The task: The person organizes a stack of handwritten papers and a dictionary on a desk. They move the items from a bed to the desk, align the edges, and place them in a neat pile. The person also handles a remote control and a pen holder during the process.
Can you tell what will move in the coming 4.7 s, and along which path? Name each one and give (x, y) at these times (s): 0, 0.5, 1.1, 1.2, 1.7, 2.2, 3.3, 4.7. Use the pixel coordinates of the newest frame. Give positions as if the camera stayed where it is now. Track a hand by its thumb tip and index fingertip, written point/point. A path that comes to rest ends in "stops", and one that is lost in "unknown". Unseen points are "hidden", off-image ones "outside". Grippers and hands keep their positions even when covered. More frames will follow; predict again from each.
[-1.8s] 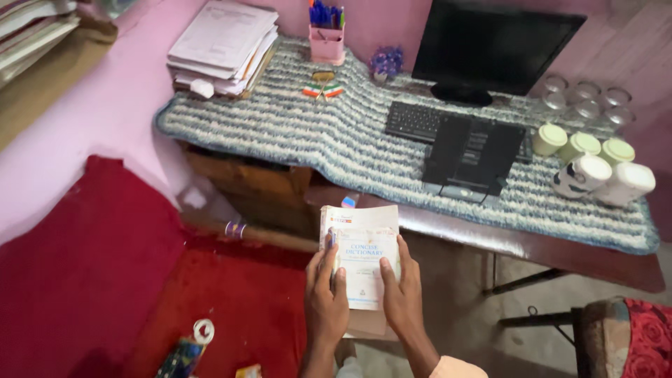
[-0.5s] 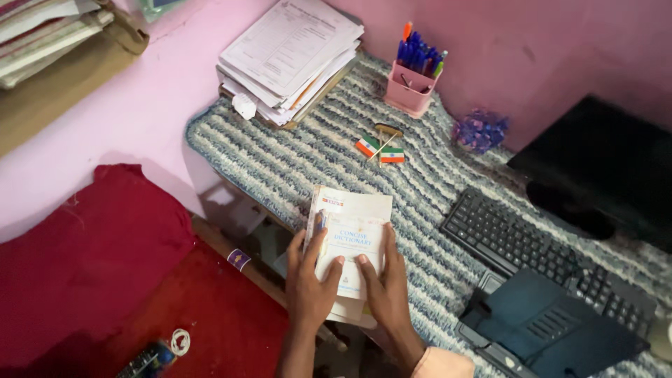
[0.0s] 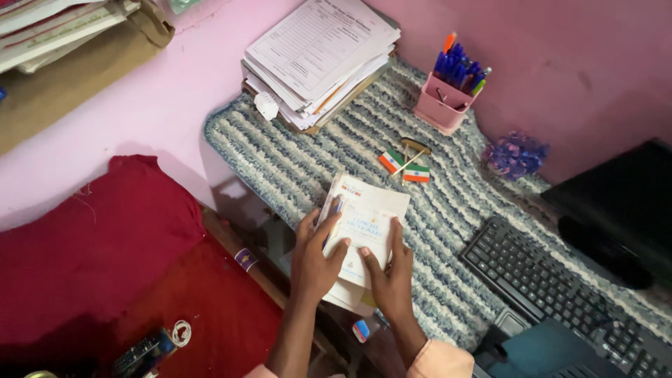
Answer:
stack of books with white dictionary: (360, 240) (356, 228) (353, 224) (353, 223) (346, 216) (346, 180) (334, 49) (332, 47)
left hand: (347, 243)/(337, 213) (321, 212)/(323, 190) (321, 213)/(310, 183) (319, 213)/(310, 182) (313, 207)/(306, 177) (303, 151)/(298, 120) (298, 13)/outside (308, 75)/(268, 15)
right hand: (364, 252)/(397, 221) (343, 234)/(384, 212) (332, 219)/(367, 201) (334, 222)/(368, 204) (327, 218)/(365, 199) (323, 177)/(369, 155) (302, 32)/(341, 6) (312, 30)/(338, 27)

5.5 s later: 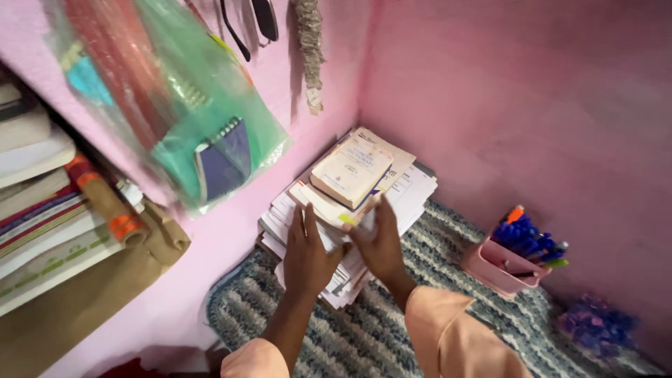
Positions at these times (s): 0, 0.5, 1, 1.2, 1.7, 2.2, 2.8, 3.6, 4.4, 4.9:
left hand: (343, 248)/(308, 206) (338, 333)/(327, 301) outside outside outside outside outside unknown
right hand: (349, 226)/(378, 191) (368, 330)/(379, 298) outside outside outside outside outside unknown

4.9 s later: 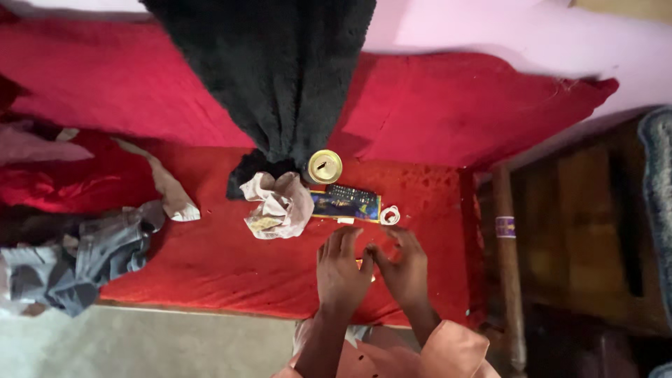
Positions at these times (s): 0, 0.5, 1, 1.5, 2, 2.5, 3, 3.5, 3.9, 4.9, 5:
black remote control: (352, 195) (352, 195) (352, 195) (352, 195) (352, 195) (341, 200) (347, 209) (358, 226) (371, 226) (425, 253) (435, 256)
left hand: (368, 250)/(358, 229) (335, 227)/(327, 202) (325, 229)/(324, 206) (335, 227)/(336, 206) (336, 211)/(340, 189) (336, 207)/(344, 186) (341, 221)/(346, 193) (347, 253)/(355, 205) (356, 259)/(357, 215) (429, 318)/(428, 257) (441, 322)/(445, 262)
right hand: (371, 249)/(384, 229) (341, 232)/(355, 218) (333, 228)/(347, 216) (347, 224)/(360, 211) (354, 202)/(365, 182) (355, 194)/(362, 184) (350, 206)/(359, 205) (359, 221)/(359, 222) (369, 223)/(369, 224) (433, 263)/(433, 261) (444, 269)/(444, 268)

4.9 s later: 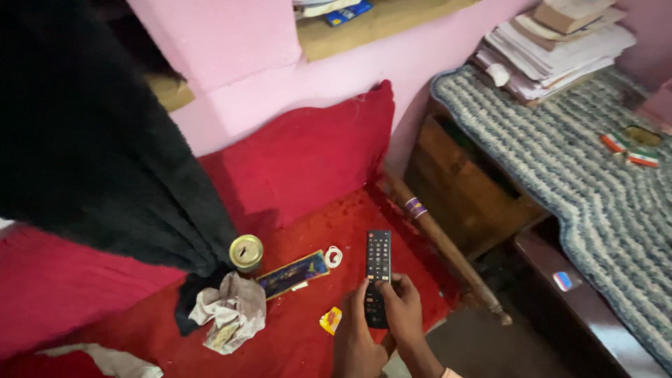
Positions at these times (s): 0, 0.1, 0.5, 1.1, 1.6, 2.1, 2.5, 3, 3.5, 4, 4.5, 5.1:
black remote control: (378, 275) (389, 274) (438, 265) (481, 259) (538, 273) outside outside outside outside outside outside outside
left hand: (398, 326)/(364, 279) (408, 323)/(376, 275) (453, 322)/(424, 266) (480, 317)/(463, 256) (521, 330)/(511, 266) (655, 336)/(639, 269) outside outside outside outside outside outside
right hand: (381, 280)/(381, 279) (391, 279)/(392, 278) (433, 273)/(432, 270) (471, 269)/(472, 266) (520, 283)/(523, 279) (646, 288)/(652, 282) outside outside outside outside outside outside

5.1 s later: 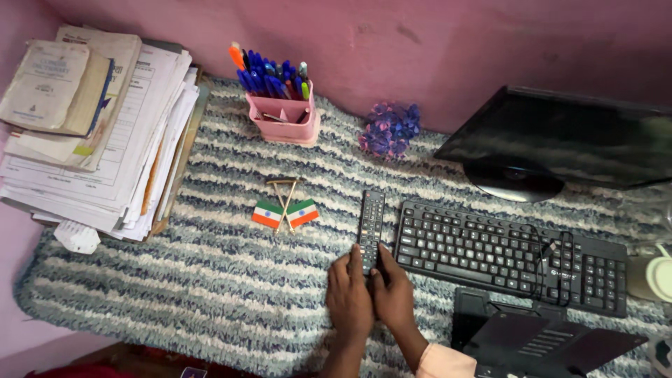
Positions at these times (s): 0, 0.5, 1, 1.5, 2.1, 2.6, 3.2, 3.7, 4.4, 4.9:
small crossed Indian flags stand: (285, 207) (285, 207) (285, 207) (285, 207) (285, 207) (297, 213) (292, 203) (289, 216) (295, 251) (348, 282)
left hand: (361, 274)/(353, 246) (355, 277)/(343, 243) (360, 322)/(344, 295) (356, 322)/(342, 299) (312, 267)/(287, 249) (304, 234)/(276, 213) (299, 231)/(270, 211) (283, 238)/(257, 227) (293, 262)/(278, 254) (351, 292)/(346, 283)
right hand: (376, 272)/(383, 246) (363, 274)/(371, 241) (358, 294)/(368, 257) (358, 303)/(367, 273) (325, 262)/(333, 238) (318, 240)/(313, 212) (315, 227)/(316, 210) (307, 234)/(304, 228) (321, 245)/(315, 244) (389, 289)/(383, 278)

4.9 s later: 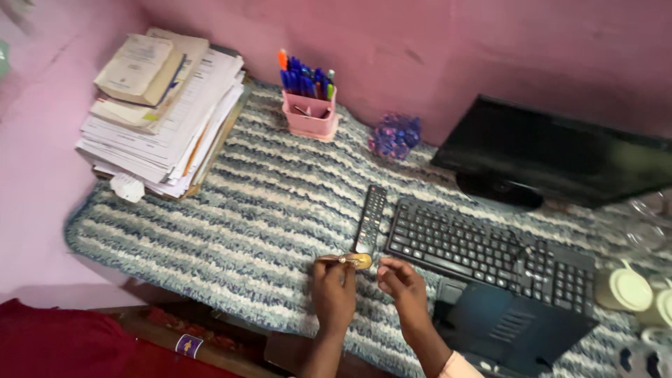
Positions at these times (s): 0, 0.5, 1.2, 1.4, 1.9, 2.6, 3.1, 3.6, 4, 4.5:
small crossed Indian flags stand: (351, 260) (390, 277) (388, 285) (385, 288) (390, 296) (414, 298) (408, 299) (408, 299) (408, 299) hidden
left hand: (352, 266)/(349, 259) (388, 286)/(386, 276) (384, 296)/(376, 287) (384, 299)/(372, 289) (387, 301)/(376, 287) (395, 288)/(386, 270) (366, 235)/(355, 220) (330, 168)/(302, 142) (334, 147)/(295, 122) (335, 142)/(296, 121)
right hand: (385, 270)/(381, 263) (417, 284)/(415, 276) (402, 296)/(419, 269) (399, 299)/(413, 272) (398, 302)/(404, 281) (418, 308)/(422, 293) (388, 231)/(393, 220) (338, 171)/(357, 153) (324, 142)/(351, 118) (321, 145)/(341, 120)

